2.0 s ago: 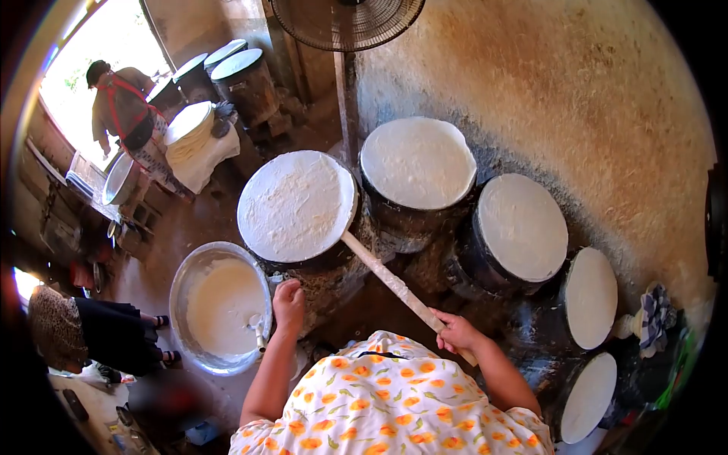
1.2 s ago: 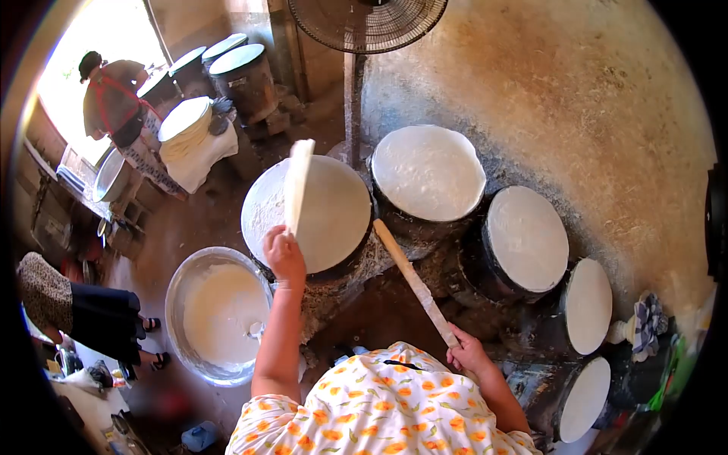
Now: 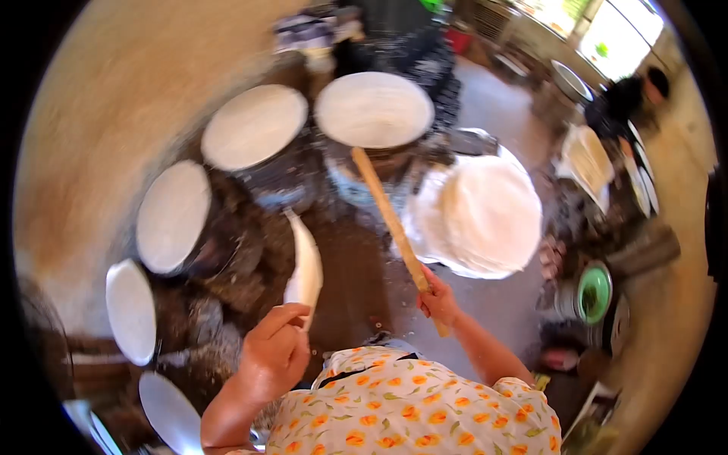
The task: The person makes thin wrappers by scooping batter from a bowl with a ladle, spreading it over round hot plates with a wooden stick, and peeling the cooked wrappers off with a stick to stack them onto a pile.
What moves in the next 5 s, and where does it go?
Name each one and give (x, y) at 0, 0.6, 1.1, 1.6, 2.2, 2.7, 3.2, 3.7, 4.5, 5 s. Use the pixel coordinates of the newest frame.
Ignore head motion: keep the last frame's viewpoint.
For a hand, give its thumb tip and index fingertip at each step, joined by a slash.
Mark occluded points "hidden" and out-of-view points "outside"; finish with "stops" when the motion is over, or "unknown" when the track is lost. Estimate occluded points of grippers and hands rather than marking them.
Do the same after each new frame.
flat wooden stick: (399, 237) (535, 332) (479, 229) (228, 287) (171, 390) (173, 396) (182, 427) (194, 446) (154, 421) (169, 371)
metal ladle with wooden handle: hidden hidden hidden outside outside outside hidden outside outside (161, 425)
thin round white wrapper: (305, 271) (505, 208) (488, 212) hidden hidden hidden hidden hidden hidden hidden
left hand: (303, 335)/(301, 339) (459, 200)/(460, 201) (347, 267)/(346, 265) outside outside outside unknown
right hand: (422, 299)/(419, 265) (506, 368)/(524, 356) (484, 287)/(491, 262) (298, 294)/(277, 288) (206, 379)/(192, 380) (192, 373)/(182, 378) (196, 397)/(188, 403) (201, 410)/(194, 420) (169, 384)/(158, 399) (201, 347)/(186, 356)

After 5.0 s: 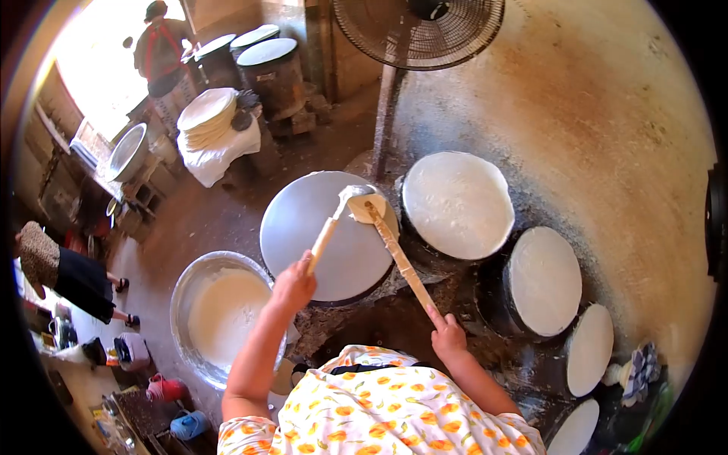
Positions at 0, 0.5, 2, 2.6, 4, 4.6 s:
flat wooden stick: (403, 264) (399, 272) (372, 232) (346, 211) (337, 241) (371, 288)
metal ladle with wooden handle: (328, 231) (259, 173) (243, 240) (227, 237) (224, 272) (222, 286)
left hand: (310, 275)/(307, 251) (256, 251)/(247, 219) (237, 286)/(244, 281) (226, 289)/(235, 276) (232, 325)/(239, 306) (230, 353)/(244, 326)
right hand: (438, 332)/(429, 309) (426, 344)/(421, 323) (385, 273)/(380, 250) (376, 259)/(365, 237) (389, 261)/(369, 248) (439, 309)/(419, 301)

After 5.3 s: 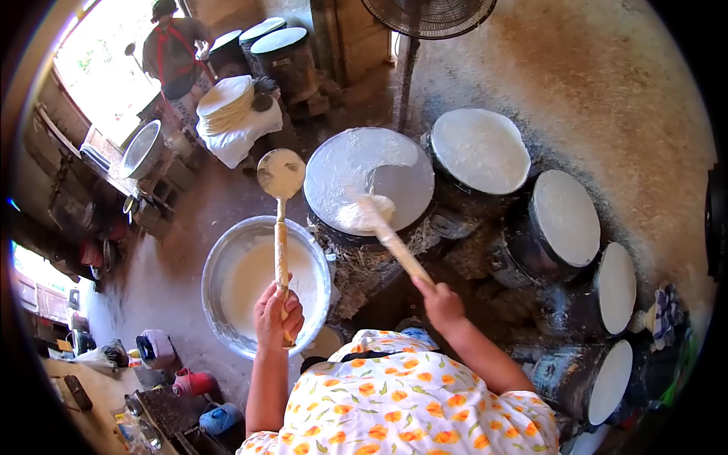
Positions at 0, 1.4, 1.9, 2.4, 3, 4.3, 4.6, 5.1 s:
flat wooden stick: (400, 251) (432, 202) (419, 170) (399, 194) (426, 184) (359, 206) (410, 200) (364, 223)
metal ladle with wooden handle: (281, 235) (325, 186) (291, 187) (326, 191) (317, 211) (307, 232) (285, 248) (224, 311)
left hand: (279, 289)/(290, 276) (316, 250)/(324, 241) (279, 266)/(300, 242) (312, 251)/(322, 240) (312, 268)/(319, 259) (299, 289)/(313, 283) (279, 313)/(304, 293) (234, 343)/(243, 328)
right hand: (429, 295)/(415, 281) (465, 246)/(452, 235) (441, 218)/(435, 193) (436, 239)/(424, 217) (447, 232)/(437, 209) (418, 265)/(401, 239) (425, 250)/(418, 225) (400, 250)/(381, 232)

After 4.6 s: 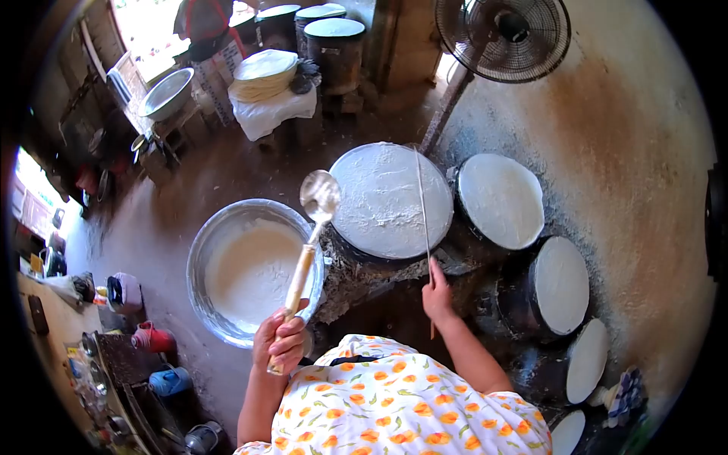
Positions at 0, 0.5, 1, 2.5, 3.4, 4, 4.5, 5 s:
flat wooden stick: (427, 233) (376, 243) (373, 262) (431, 183) (495, 265) (515, 302) (509, 307) (535, 327)
metal ladle with wooden handle: (306, 259) (215, 294) (248, 306) (262, 328) (307, 304) hidden hidden hidden
thin round white wrapper: (500, 200) (500, 200) (500, 200) (500, 200) (500, 200) (507, 202) (498, 197) (529, 158)
left hand: (276, 316)/(307, 303) (216, 326)/(228, 314) (245, 321)/(252, 320) (259, 335)/(259, 338) (341, 298)/(344, 301) (504, 239)/(503, 230) (509, 221)/(511, 220) (548, 163)/(551, 162)
right hand: (427, 284)/(427, 260) (403, 279)/(391, 256) (392, 308)/(387, 284) (449, 213)/(439, 195) (490, 309)/(497, 291) (510, 358)/(516, 336) (498, 365)/(509, 347) (508, 363)/(525, 347)

